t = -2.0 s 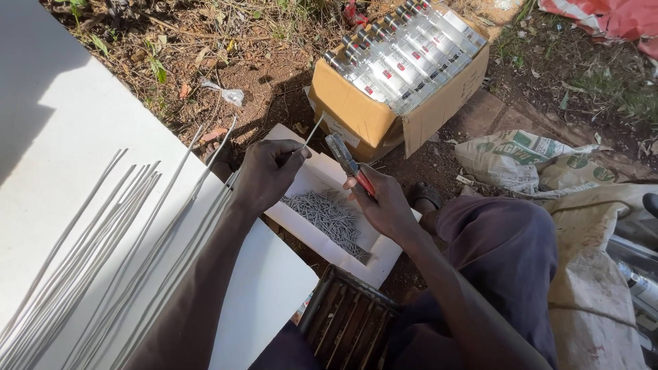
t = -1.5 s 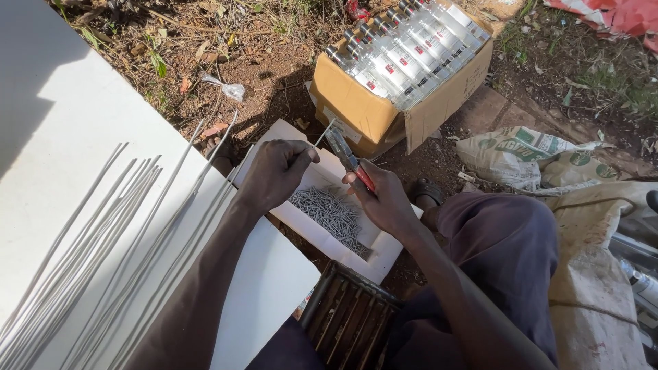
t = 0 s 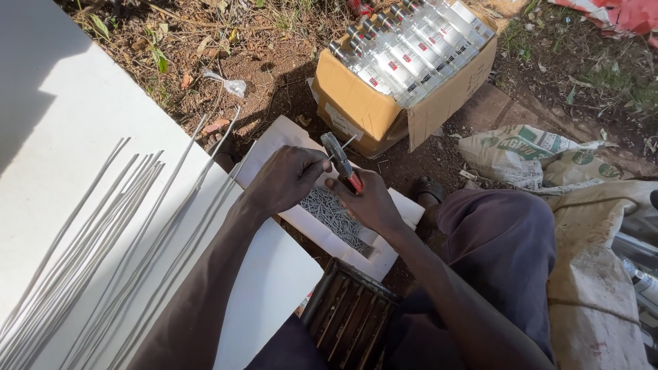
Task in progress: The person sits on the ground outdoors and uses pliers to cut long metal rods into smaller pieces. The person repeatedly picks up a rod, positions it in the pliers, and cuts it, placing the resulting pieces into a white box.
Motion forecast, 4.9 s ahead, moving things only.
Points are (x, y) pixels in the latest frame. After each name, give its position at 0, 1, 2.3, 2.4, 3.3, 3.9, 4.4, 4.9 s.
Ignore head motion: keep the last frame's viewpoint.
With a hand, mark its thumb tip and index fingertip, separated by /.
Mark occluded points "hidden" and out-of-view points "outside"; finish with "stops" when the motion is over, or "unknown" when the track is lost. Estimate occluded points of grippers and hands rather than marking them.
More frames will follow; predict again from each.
red-handled pliers: (343, 165) (354, 161) (336, 188) (337, 185) (344, 169) (338, 166) (348, 160) (358, 151)
short metal rod: (333, 154) (324, 147) (297, 137) (302, 139) (317, 140) (324, 155) (330, 151) (339, 145)
left hand: (325, 161)/(322, 182) (321, 149)/(325, 170) (288, 142)/(303, 157) (294, 145)/(305, 156) (306, 145)/(318, 154) (315, 156)/(324, 167) (319, 156)/(330, 170) (323, 154)/(330, 174)
right hand: (333, 181)/(336, 192) (352, 170)/(344, 183) (335, 190)/(318, 203) (335, 187)/(319, 199) (346, 182)/(340, 164) (342, 180)/(337, 162) (347, 171)/(348, 180) (349, 160)/(347, 184)

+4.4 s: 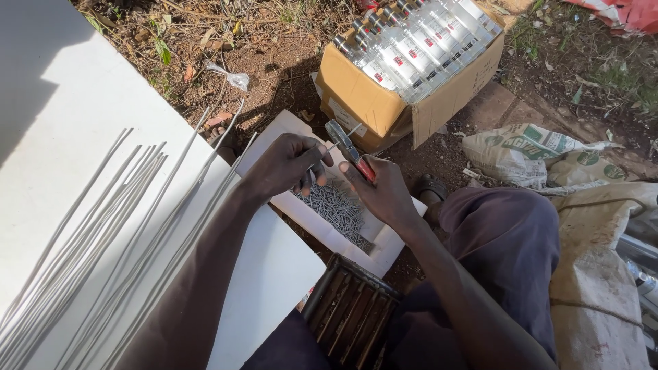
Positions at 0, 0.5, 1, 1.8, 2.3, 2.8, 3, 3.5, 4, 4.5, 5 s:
red-handled pliers: (353, 154) (363, 146) (367, 149) (359, 150) (345, 180) (346, 164) (341, 162) stops
short metal rod: (335, 145) (344, 139) (337, 128) (329, 129) (304, 126) (321, 141) (323, 146) stops
left hand: (323, 150)/(335, 164) (327, 148)/(335, 168) (315, 138)/(322, 162) (313, 137)/(315, 160) (294, 140)/(314, 136) (309, 152)/(317, 129) (313, 155)/(317, 130) (317, 160)/(318, 129) (318, 158)/(322, 127) (318, 160)/(321, 127) (318, 160)/(329, 130)
right hand: (351, 165)/(352, 174) (354, 154)/(351, 178) (365, 158)/(355, 168) (363, 164)/(374, 155) (344, 180)/(330, 193) (346, 172)/(344, 180) (342, 172)/(341, 178) (340, 173)/(341, 170) (334, 171)/(333, 183) (335, 172)/(330, 176) (333, 180)/(331, 169)

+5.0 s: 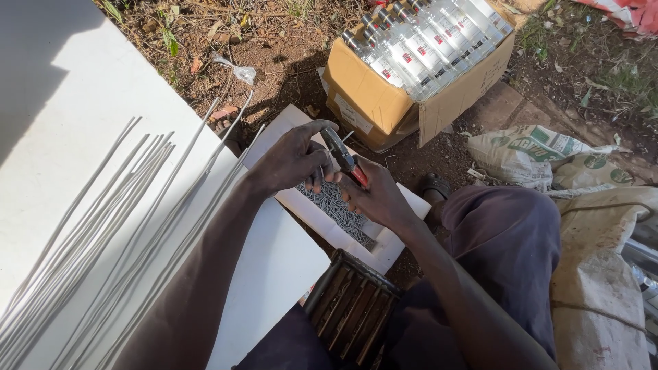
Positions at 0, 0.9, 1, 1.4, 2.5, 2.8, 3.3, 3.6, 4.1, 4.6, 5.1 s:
red-handled pliers: (347, 160) (352, 153) (355, 151) (358, 153) (357, 159) (349, 150) (351, 154) (356, 169) (355, 174) (372, 160) (371, 158)
short metal rod: (333, 147) (330, 136) (329, 133) (336, 131) (332, 134) (328, 132) (329, 137) (314, 133) (307, 132) hidden hidden
left hand: (327, 156)/(338, 126) (320, 146)/(326, 113) (317, 140)/(325, 111) (322, 142)/(333, 117) (326, 137)/(336, 134) (316, 136)/(326, 145) (318, 140)/(326, 146) (309, 134)/(322, 145) (311, 138)/(314, 134) (308, 138)/(303, 123) (315, 144)/(320, 128)
right hand: (340, 177)/(338, 165) (346, 163)/(338, 175) (354, 165)/(345, 167) (357, 164)/(354, 158) (355, 167)/(344, 185) (356, 171)/(363, 155) (356, 171)/(361, 162) (349, 174)/(347, 193) (351, 177)/(337, 186) (370, 159)/(353, 169) (370, 158)/(354, 167)

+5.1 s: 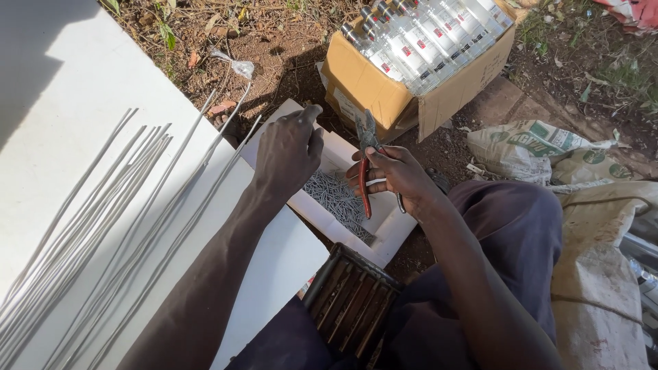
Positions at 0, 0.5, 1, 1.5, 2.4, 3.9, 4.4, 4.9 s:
red-handled pliers: (370, 150) (372, 148) (373, 147) (373, 145) (375, 145) (340, 144) stops
long metal rod: hidden hidden hidden (140, 274) (148, 264) (167, 246) stops
left hand: (315, 135)/(320, 119) (247, 145)/(244, 129) (233, 132)/(239, 132) (273, 137)/(282, 141) (292, 152)/(305, 166) (310, 154)/(317, 154) stops
right hand: (369, 149)/(353, 159) (368, 146)/(353, 156) (372, 146)/(356, 155) (370, 145)/(355, 155) (372, 146)/(357, 154) (336, 156)/(330, 168) (338, 157)/(331, 166) (337, 154)/(335, 174)

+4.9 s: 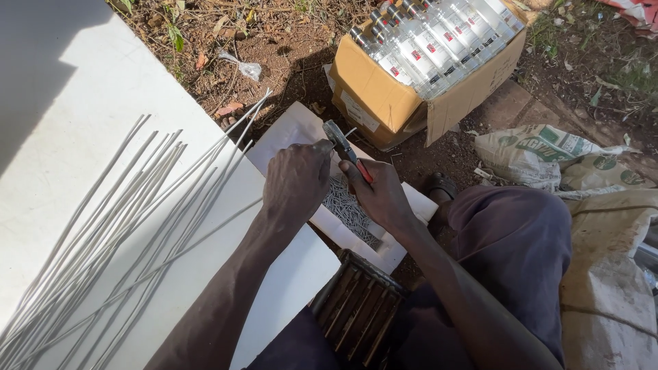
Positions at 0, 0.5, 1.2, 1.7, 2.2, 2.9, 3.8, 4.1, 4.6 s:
red-handled pliers: (349, 155) (352, 154) (356, 157) (357, 173) (376, 161) (348, 155) (346, 152) (352, 153) (358, 152)
long metal rod: (173, 259) (174, 257) (177, 244) (173, 240) (176, 236) (177, 238) (175, 240) (175, 238) (182, 227)
left hand: (320, 163)/(329, 165) (313, 159)/(320, 163) (315, 156)/(316, 171) (309, 165)/(320, 157) (310, 157)/(314, 158) (315, 160)/(320, 157) stops
right hand: (348, 163)/(345, 183) (346, 163)/(342, 182) (355, 173)/(369, 188) (355, 177)/(354, 204) (375, 168)/(376, 190) (351, 166)/(348, 181) (344, 157)/(332, 179) (352, 163)/(353, 199) (354, 170)/(369, 181)

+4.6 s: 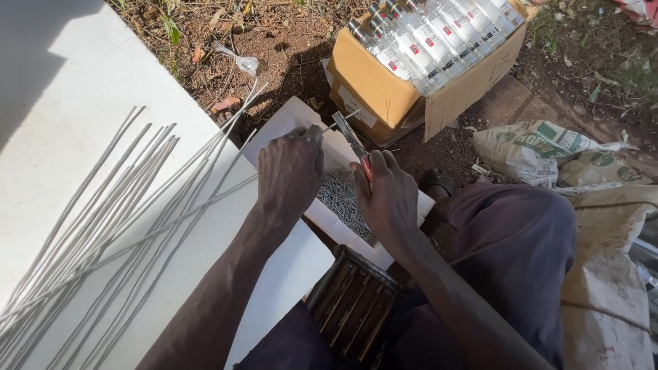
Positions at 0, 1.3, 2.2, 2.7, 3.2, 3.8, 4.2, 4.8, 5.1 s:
red-handled pliers: (356, 145) (343, 153) (337, 151) (348, 159) (353, 150) (356, 155) (348, 163) (336, 151) (334, 147)
left hand: (311, 149)/(317, 146) (314, 152)/(317, 165) (313, 154)/(313, 164) (313, 142)/(315, 150) (313, 142)/(315, 148) (308, 150)/(312, 143) (307, 150)/(311, 141) (308, 149)/(314, 148) (312, 148)/(314, 149)
right hand: (352, 163)/(367, 174) (345, 167)/(343, 180) (338, 164)/(331, 179) (356, 165)/(351, 201) (350, 169)/(365, 177) (356, 168)/(366, 187) (346, 170)/(337, 190) (338, 163)/(334, 183) (330, 160)/(329, 177)

